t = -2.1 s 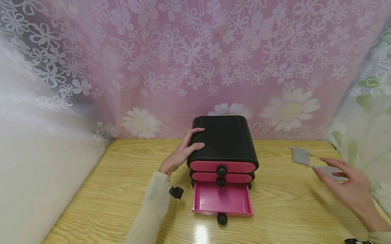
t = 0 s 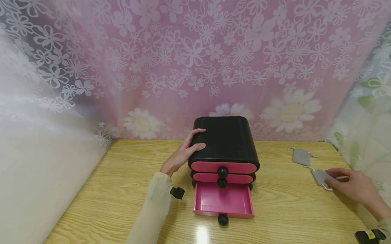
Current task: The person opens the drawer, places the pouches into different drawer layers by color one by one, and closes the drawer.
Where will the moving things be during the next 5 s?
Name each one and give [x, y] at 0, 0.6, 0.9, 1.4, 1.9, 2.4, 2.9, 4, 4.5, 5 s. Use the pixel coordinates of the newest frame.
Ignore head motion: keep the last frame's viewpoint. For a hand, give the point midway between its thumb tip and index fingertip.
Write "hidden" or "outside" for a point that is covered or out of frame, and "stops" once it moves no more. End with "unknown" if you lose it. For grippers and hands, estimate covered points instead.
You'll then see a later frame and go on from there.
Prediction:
gray drawstring pouch: [324, 178] [321, 178] [317, 179] [305, 181] [287, 188] [271, 194] [255, 198] [237, 198] [230, 200] [228, 200]
right hand: [329, 174] [328, 176] [325, 176] [314, 180] [298, 188] [282, 194] [266, 198] [245, 199] [239, 199] [236, 199]

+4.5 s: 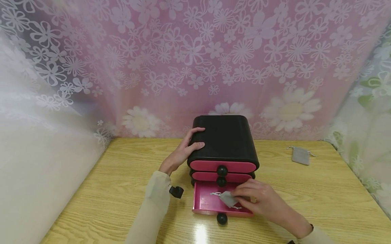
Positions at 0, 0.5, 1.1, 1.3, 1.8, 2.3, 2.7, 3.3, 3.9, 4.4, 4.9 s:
right hand: [238, 198] [235, 199] [236, 198] [238, 197] [255, 191] [274, 178] [288, 168] [298, 160] [303, 154] stops

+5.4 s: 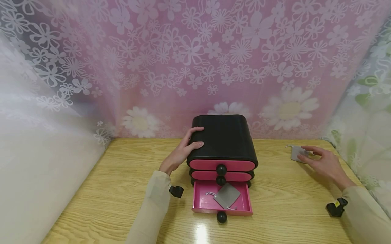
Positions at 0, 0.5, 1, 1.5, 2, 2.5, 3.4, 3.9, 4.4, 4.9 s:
gray drawstring pouch: [299, 154] [298, 154] [298, 156] [297, 159] [297, 160] [297, 163] [291, 170] [285, 175] [280, 181] [274, 187]
right hand: [303, 152] [301, 153] [301, 156] [300, 159] [301, 160] [303, 160] [297, 168] [291, 174] [287, 180] [281, 187]

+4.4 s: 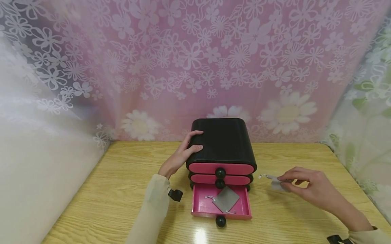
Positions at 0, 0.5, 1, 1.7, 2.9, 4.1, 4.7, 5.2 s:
gray drawstring pouch: [279, 184] [272, 189] [265, 193] [254, 195] [232, 198] [229, 196] stops
right hand: [285, 184] [280, 190] [272, 195] [261, 198] [241, 201] [235, 208] [229, 224] [223, 226]

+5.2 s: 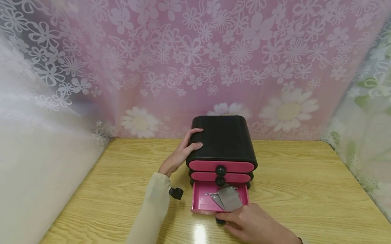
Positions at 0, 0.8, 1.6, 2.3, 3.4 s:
pink drawer with black knob: [221, 200] [221, 199] [221, 194] [220, 190] [220, 187]
right hand: [223, 224] [222, 220] [225, 210] [225, 202] [225, 195]

